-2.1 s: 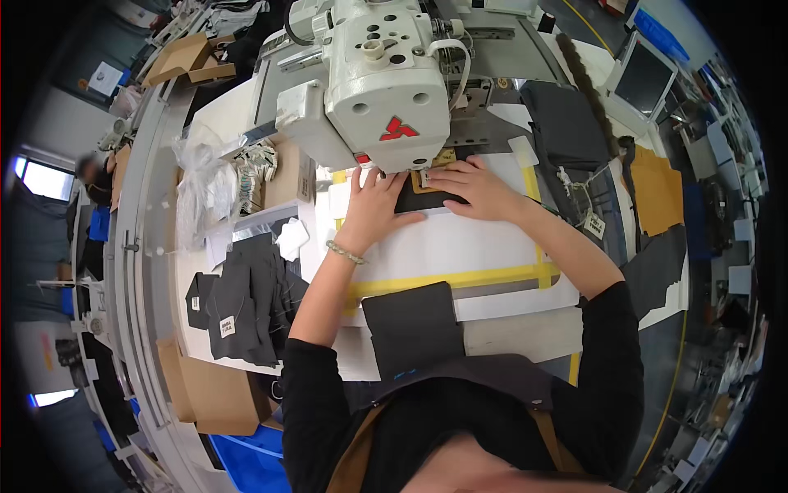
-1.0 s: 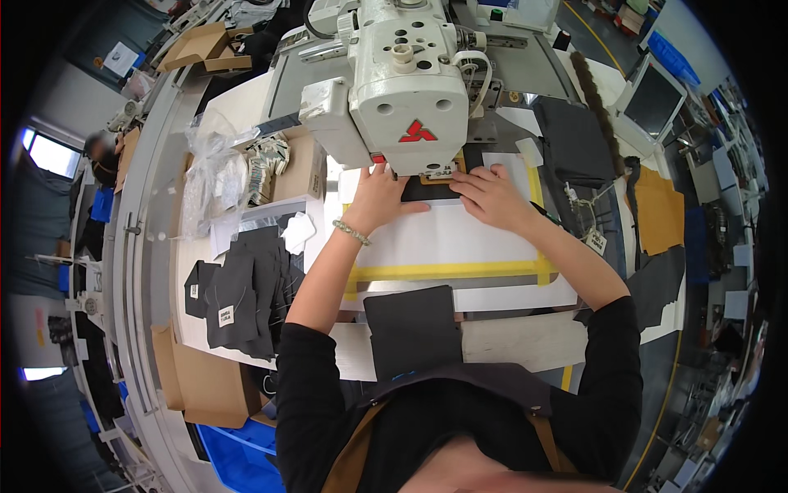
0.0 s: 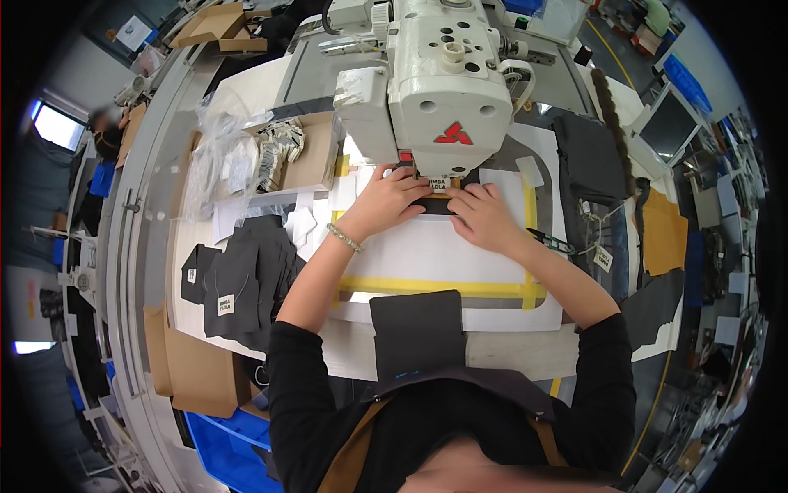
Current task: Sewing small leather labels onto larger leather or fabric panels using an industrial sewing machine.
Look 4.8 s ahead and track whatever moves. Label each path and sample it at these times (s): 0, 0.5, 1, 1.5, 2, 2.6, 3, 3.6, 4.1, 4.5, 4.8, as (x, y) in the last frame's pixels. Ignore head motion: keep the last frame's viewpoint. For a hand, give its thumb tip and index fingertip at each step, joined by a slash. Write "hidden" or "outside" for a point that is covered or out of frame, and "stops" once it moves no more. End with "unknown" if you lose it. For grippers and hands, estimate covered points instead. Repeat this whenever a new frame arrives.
black fabric panel with label: (437, 192) (439, 195) (440, 194) (439, 193) (438, 185) (434, 182) (457, 188) stops
left hand: (420, 209)/(428, 190) (427, 203)/(441, 192) (420, 201)/(441, 190) (414, 201)/(437, 190) (412, 186)/(432, 177) (405, 197)/(406, 185) (417, 208)/(423, 211) (426, 205)/(431, 202) (421, 202)/(428, 200) (415, 200)/(422, 195) (416, 208)/(422, 203)
right hand: (455, 218)/(456, 210) (454, 220)/(453, 205) (457, 218)/(457, 208) (454, 225)/(459, 223) (453, 214)/(459, 215) (454, 216)/(462, 216) (477, 223)/(484, 225) (483, 220)/(490, 203) (486, 211)/(481, 200) (490, 213)/(484, 206) (490, 217)/(486, 210)

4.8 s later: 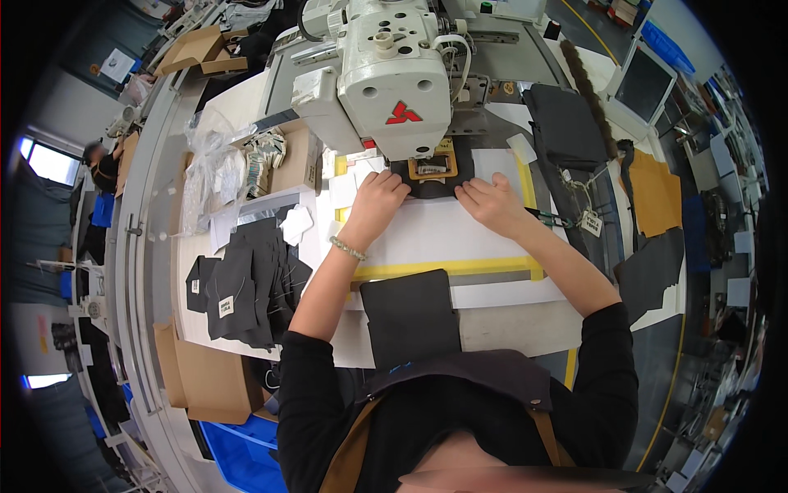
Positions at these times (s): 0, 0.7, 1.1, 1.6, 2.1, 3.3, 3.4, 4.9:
black fabric panel with label: (432, 174) (442, 229) (434, 234) (431, 259) (431, 260) (391, 249) (368, 250) (235, 293)
green-handled thread snips: (550, 218) (539, 217) (534, 216) (528, 201) (463, 194) (528, 183) (530, 182) (518, 203)
left hand: (397, 196)/(403, 191) (427, 286)/(438, 273) (434, 297)/(447, 278) (451, 302)/(462, 291) (463, 309)/(468, 304) (342, 269)/(340, 258) (314, 287)/(308, 267) (337, 240)/(343, 221)
right hand: (470, 196)/(465, 190) (514, 240)/(513, 220) (542, 228)/(545, 216) (534, 209)/(542, 200) (473, 206)/(465, 186) (527, 190)/(529, 173) (531, 189)/(534, 173) (520, 210)/(519, 190)

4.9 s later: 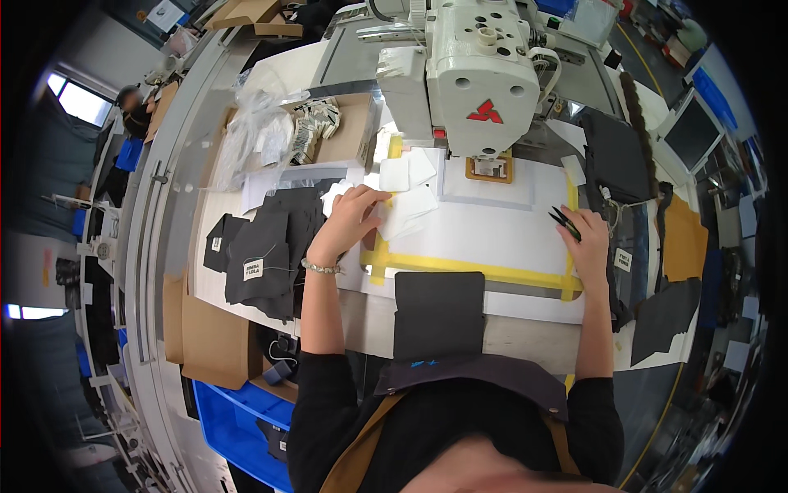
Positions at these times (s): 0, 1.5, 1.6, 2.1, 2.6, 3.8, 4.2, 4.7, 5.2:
thin white backing piece: (384, 205) (490, 257) (496, 253) (512, 218) (499, 194) (494, 169) hidden hidden hidden
left hand: (377, 223)/(387, 205) (476, 257)/(476, 251) (480, 257)/(483, 249) (487, 258)/(505, 231) (483, 245)/(489, 196) (490, 234)/(498, 181) (489, 244)/(498, 179) (492, 243)/(498, 180) (491, 238)/(496, 182)
right hand: (561, 229)/(564, 210) (498, 267)/(503, 256) (504, 261)/(506, 254) (522, 218)/(520, 209) (510, 212)/(510, 197) (485, 219)/(492, 192) stops

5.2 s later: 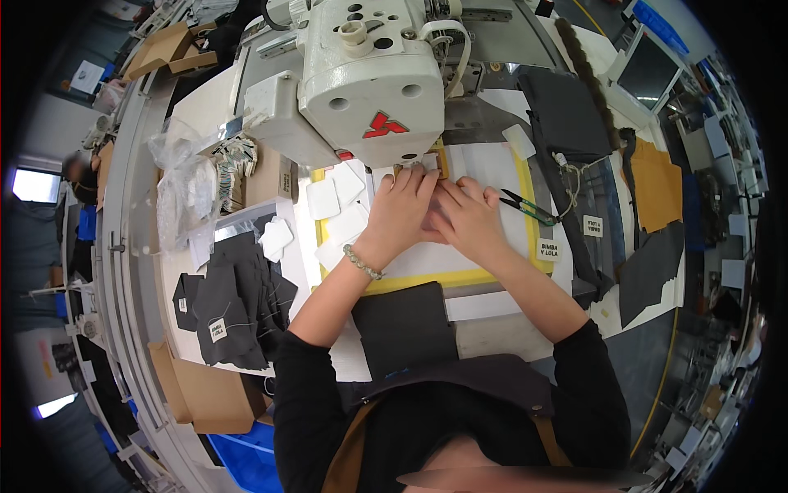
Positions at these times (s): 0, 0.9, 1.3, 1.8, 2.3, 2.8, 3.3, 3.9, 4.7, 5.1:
black fabric panel: (403, 328) (418, 333) (417, 333) (414, 317) (423, 305) (490, 229) (487, 216) (445, 174) (417, 174) (417, 173)
green-handled thread snips: (528, 207) (528, 207) (528, 207) (525, 209) (546, 206) stops
left hand: (443, 237)/(434, 177) (424, 301)/(426, 285) (418, 303)/(420, 292) (422, 325)/(421, 323) (430, 270)/(428, 267) (474, 294)/(485, 237) (434, 240)/(444, 231) (405, 207)/(411, 196) (391, 218)/(380, 195) (398, 220)/(390, 195)
right hand: (436, 218)/(436, 190) (450, 227)/(448, 197) (484, 282)/(472, 257) (525, 215)/(531, 186) (463, 302)/(450, 286) (512, 260)/(520, 218) (508, 252)/(526, 202) (486, 191)/(502, 140) (468, 194)/(463, 187) (460, 203)/(457, 186)

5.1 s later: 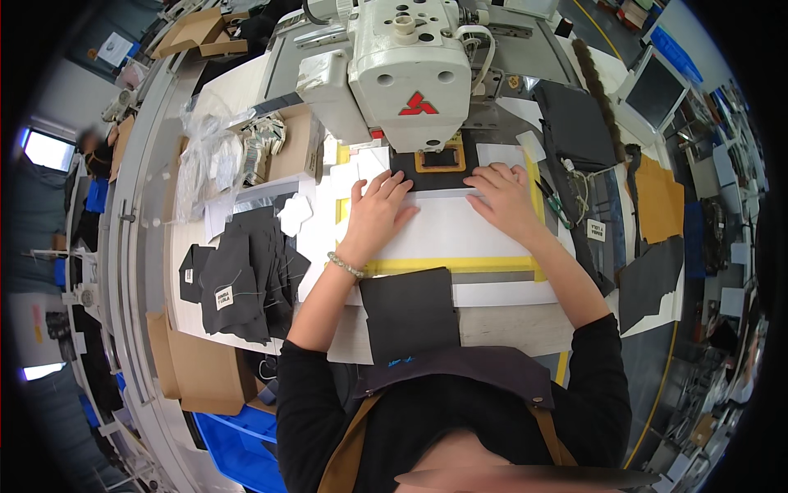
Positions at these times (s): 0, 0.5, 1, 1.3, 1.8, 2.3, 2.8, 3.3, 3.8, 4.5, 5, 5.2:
cream brand label: hidden hidden hidden hidden hidden (555, 238) (552, 244) (554, 281) (554, 288) (440, 166) stops
left hand: (413, 209)/(408, 184) (416, 212)/(412, 187) (407, 212)/(396, 187) (405, 211)/(398, 197) (402, 211)/(405, 196) (399, 208)/(403, 194) (400, 213)/(404, 194) (443, 239)/(449, 217) (447, 239)/(453, 221) (432, 205)/(431, 176) (440, 207)/(437, 172) (444, 207)/(437, 170)
right hand: (472, 198)/(471, 181) (474, 200)/(475, 184) (487, 197)/(487, 187) (490, 198)/(488, 193) (488, 206)/(482, 192) (547, 245)/(547, 226) (559, 250)/(559, 242) (552, 249)/(554, 233) (557, 297)/(565, 282) (442, 163)/(445, 161) (437, 156)/(438, 142) (438, 154)/(440, 142)

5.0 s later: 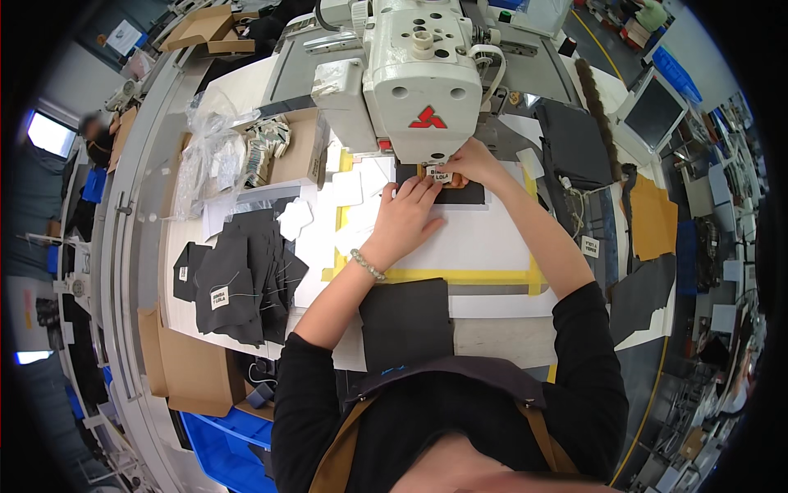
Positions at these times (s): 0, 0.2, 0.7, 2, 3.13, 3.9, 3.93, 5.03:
black fabric panel: (448, 192) (448, 192) (448, 192) (440, 186) (443, 187) (444, 188) (443, 188) (435, 178)
left hand: (439, 220)/(438, 185) (443, 219)/(438, 183) (451, 218)/(438, 180) (426, 202)/(413, 165) (425, 198)/(413, 165) (411, 187)/(412, 167) (410, 185)/(411, 167) (403, 176)/(401, 169)
right hand: (438, 169)/(440, 156) (439, 168)/(442, 155) (447, 172)/(452, 164) (449, 206)/(433, 181) (451, 207)/(436, 179) (450, 207)/(439, 184) (450, 207)/(439, 183) (463, 201)/(450, 178)

